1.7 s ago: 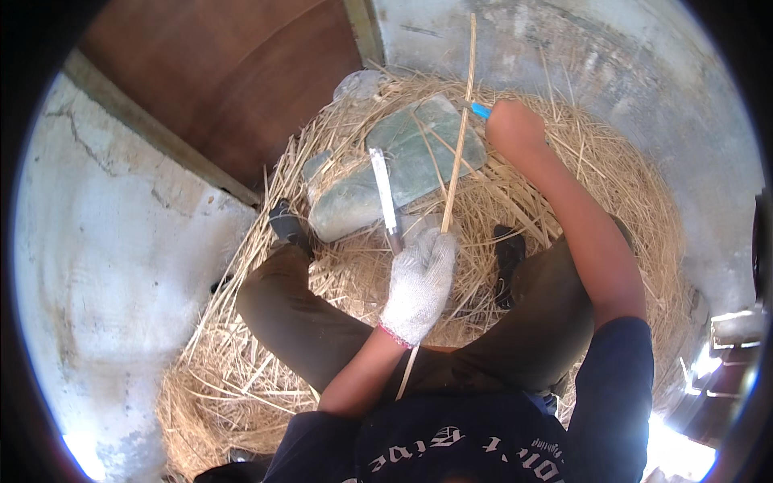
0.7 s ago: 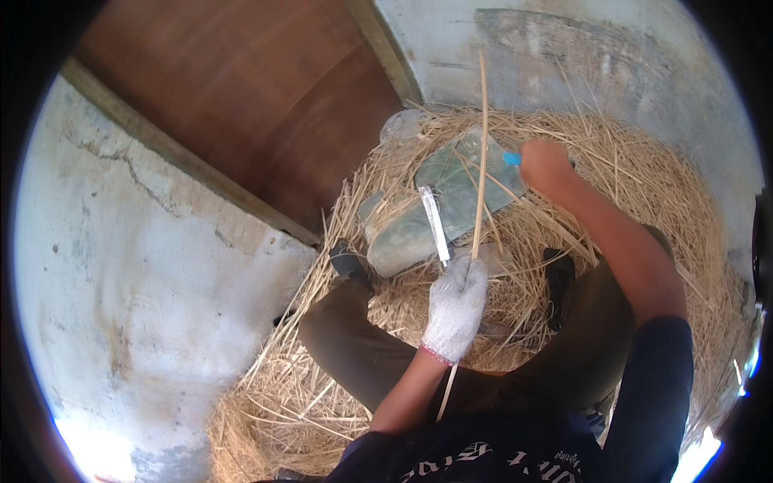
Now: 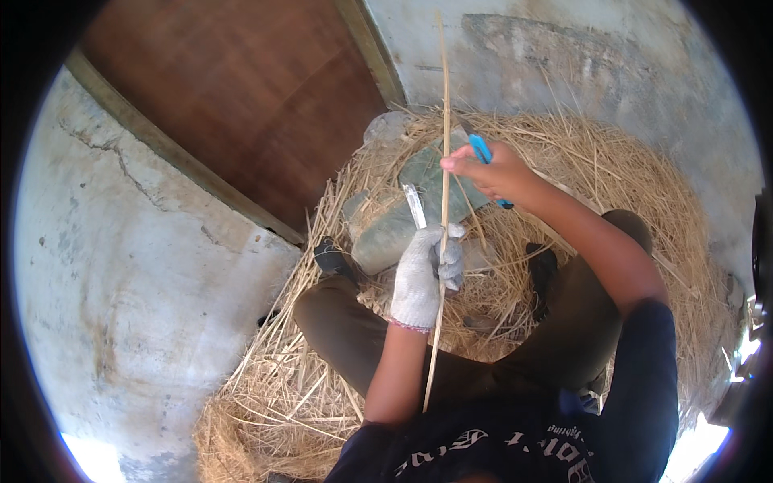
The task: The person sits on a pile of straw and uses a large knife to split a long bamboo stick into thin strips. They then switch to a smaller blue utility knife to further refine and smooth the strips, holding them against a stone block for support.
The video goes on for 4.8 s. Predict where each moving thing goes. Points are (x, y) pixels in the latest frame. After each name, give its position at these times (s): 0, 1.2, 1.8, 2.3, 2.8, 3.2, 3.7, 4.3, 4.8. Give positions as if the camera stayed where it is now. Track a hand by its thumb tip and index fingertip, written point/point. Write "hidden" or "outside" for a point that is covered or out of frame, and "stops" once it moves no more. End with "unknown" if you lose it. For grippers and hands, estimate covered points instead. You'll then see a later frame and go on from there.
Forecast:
long thin bamboo strip: (444, 223) (434, 220) (463, 217) (450, 214) (464, 215) (463, 212) (484, 211) (519, 221) (476, 205)
blue utility knife: (487, 163) (461, 194) (506, 137) (472, 172) (490, 147) (484, 145) (519, 121) (542, 96) (500, 138)
left hand: (435, 231)/(453, 233) (439, 234)/(444, 242) (465, 248)/(466, 247) (453, 242)/(457, 244) (465, 251)/(464, 253) (465, 254)/(463, 255) (483, 260)/(479, 261) (512, 294)/(502, 279) (473, 267)/(477, 258)
right hand: (450, 160)/(454, 171) (466, 180)/(464, 174) (509, 149)/(517, 151) (466, 165)/(473, 164) (494, 145)/(495, 147) (489, 145)/(493, 145) (516, 123)/(518, 125) (544, 106)/(548, 109) (505, 146)/(511, 146)

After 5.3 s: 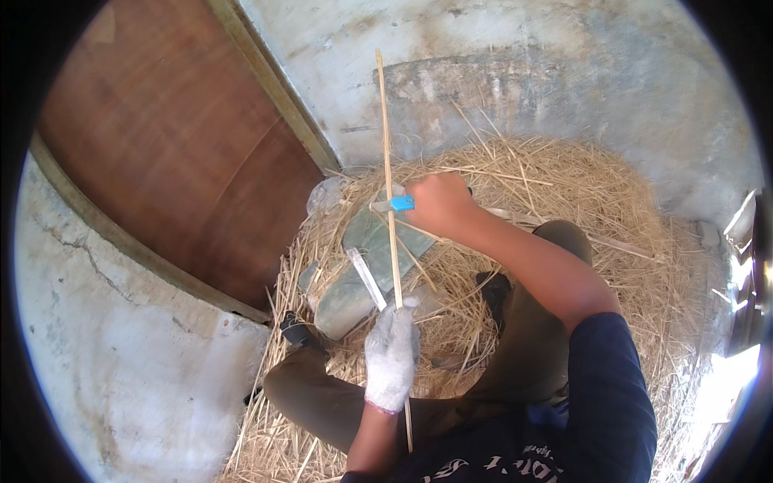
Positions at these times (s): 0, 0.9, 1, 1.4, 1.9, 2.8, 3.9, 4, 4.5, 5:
long thin bamboo strip: (395, 260) (401, 251) (404, 251) (401, 253) (412, 257) (421, 260) (404, 261) stops
blue utility knife: (409, 203) (424, 168) (427, 162) (421, 185) (429, 165) (451, 127) (449, 134) (459, 154) (457, 151) (450, 155)
left hand: (407, 310)/(417, 305) (412, 317)/(421, 310) (418, 314)/(424, 308) (413, 315)/(428, 319) (429, 325)/(434, 341) (423, 312)/(423, 319) (407, 311)/(421, 325) stops
right hand: (412, 207)/(420, 202) (422, 180)/(421, 172) (425, 170)/(429, 168) (415, 189)/(417, 184) (430, 164)/(428, 159) (422, 136)/(433, 148) (434, 141)/(423, 135) (437, 142)/(414, 137) (445, 141)/(398, 119) (438, 162)/(391, 120)

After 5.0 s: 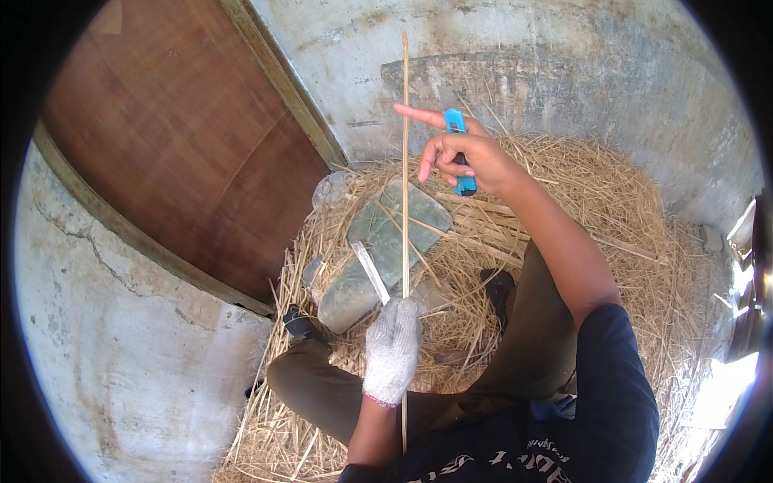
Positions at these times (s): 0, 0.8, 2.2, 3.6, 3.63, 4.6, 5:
long thin bamboo strip: (406, 251) (407, 251) (438, 254) (384, 262) (385, 262) (418, 284) (443, 284)
blue utility knife: (459, 150) (459, 151) (477, 141) (409, 207) (409, 207) (430, 180) (447, 141)
left hand: (411, 303)/(421, 316) (411, 304)/(422, 318) (436, 311)/(438, 321) (384, 269)/(401, 272) (385, 269)/(402, 272) (422, 307)/(433, 314) (445, 316)/(458, 322)
right hand: (447, 157)/(400, 114) (440, 149)/(409, 130) (449, 121)/(463, 136) (411, 210)/(417, 211) (412, 208)/(418, 209) (438, 186)/(441, 186) (456, 148)/(458, 150)

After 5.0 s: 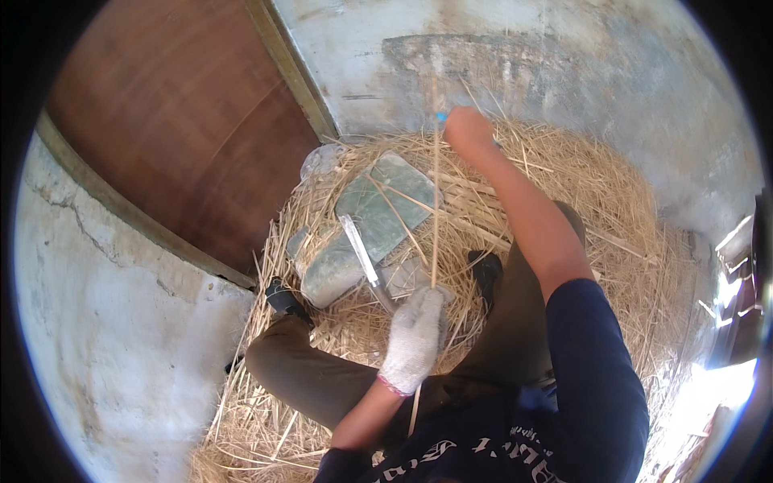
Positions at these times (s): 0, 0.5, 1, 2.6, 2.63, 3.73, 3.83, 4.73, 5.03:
long thin bamboo strip: (435, 260) (431, 255) (380, 254) (426, 241) (424, 240) (379, 247) (382, 247) (417, 237) (430, 232)
blue utility knife: (444, 117) (452, 109) (392, 197) (451, 90) (446, 91) (386, 163) (392, 143) (421, 102) (438, 85)
left hand: (436, 292)/(449, 299) (432, 285)/(446, 298) (379, 269)/(399, 281) (420, 275)/(439, 278) (417, 274)/(436, 278) (383, 270)/(402, 283) (388, 274)/(406, 286) (422, 288)/(434, 301) (435, 295)/(442, 308)
right hand: (454, 126)/(455, 127) (458, 122)/(461, 122) (405, 201)/(406, 200) (444, 102)/(452, 108) (438, 105)/(446, 110) (393, 166)/(399, 163) (398, 153)/(404, 152) (425, 113)/(428, 115) (442, 94)/(446, 98)

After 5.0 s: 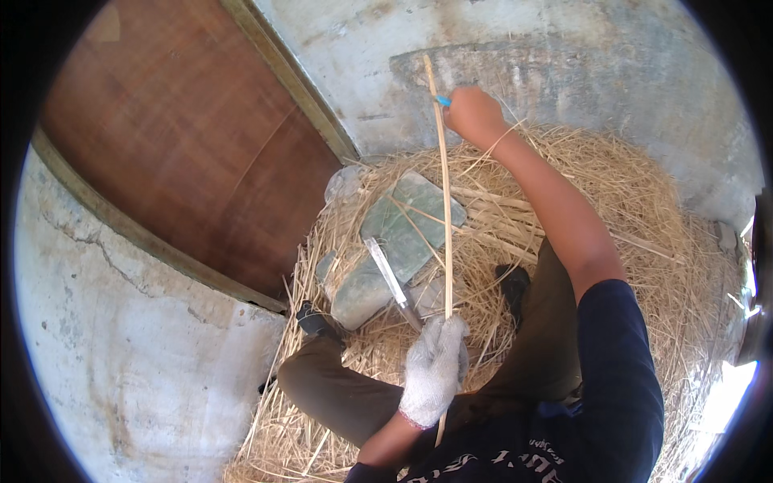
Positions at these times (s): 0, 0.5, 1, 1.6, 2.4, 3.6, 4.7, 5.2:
long thin bamboo strip: (448, 260) (462, 251) (391, 275) (432, 269) (393, 283) (434, 288) (359, 286) (359, 282)
blue utility knife: (447, 103) (466, 88) (396, 177) (431, 124) (400, 200) (439, 146) (404, 238) (396, 292)
left hand: (455, 322)/(464, 334) (465, 319)/(473, 331) (399, 306)/(411, 318) (442, 323)/(452, 334) (388, 299)/(402, 301) (441, 320)/(432, 329) (367, 305)/(349, 270) (373, 304)/(370, 287)
right hand: (452, 112)/(457, 116) (468, 101)/(471, 105) (404, 183)/(408, 183) (443, 135)/(445, 135) (416, 205)/(415, 203) (448, 157)/(453, 158) (394, 268)/(421, 265) (396, 321)/(423, 314)

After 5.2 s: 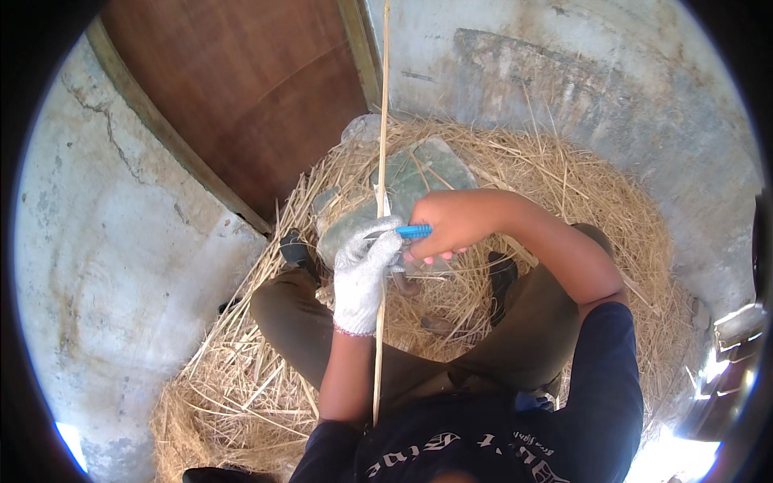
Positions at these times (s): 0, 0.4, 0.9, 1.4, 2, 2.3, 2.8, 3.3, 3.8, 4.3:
long thin bamboo strip: (382, 211) (345, 214) (340, 215) (340, 221) (350, 213) (351, 217) (368, 214) (396, 219) stops
blue utility knife: (419, 231) (397, 211) (392, 206) (416, 138) (471, 66) (465, 82) (406, 162) (438, 129) (419, 155) (422, 156)
left hand: (391, 236)/(389, 221) (346, 222)/(350, 210) (339, 221)/(343, 209) (339, 219)/(343, 210) (350, 219)/(353, 211) (341, 214)/(360, 203) (369, 215)/(379, 222) (400, 229)/(406, 244) (396, 234)/(404, 246) (405, 235)/(408, 245)
right hand: (412, 259)/(437, 261) (426, 223)/(430, 227) (414, 212)/(418, 211) (440, 147)/(439, 157) (481, 64)/(477, 92) (461, 84)/(462, 93) (396, 175)/(420, 171) (423, 141)/(449, 149) (410, 165)/(436, 160) (414, 167)/(438, 156)

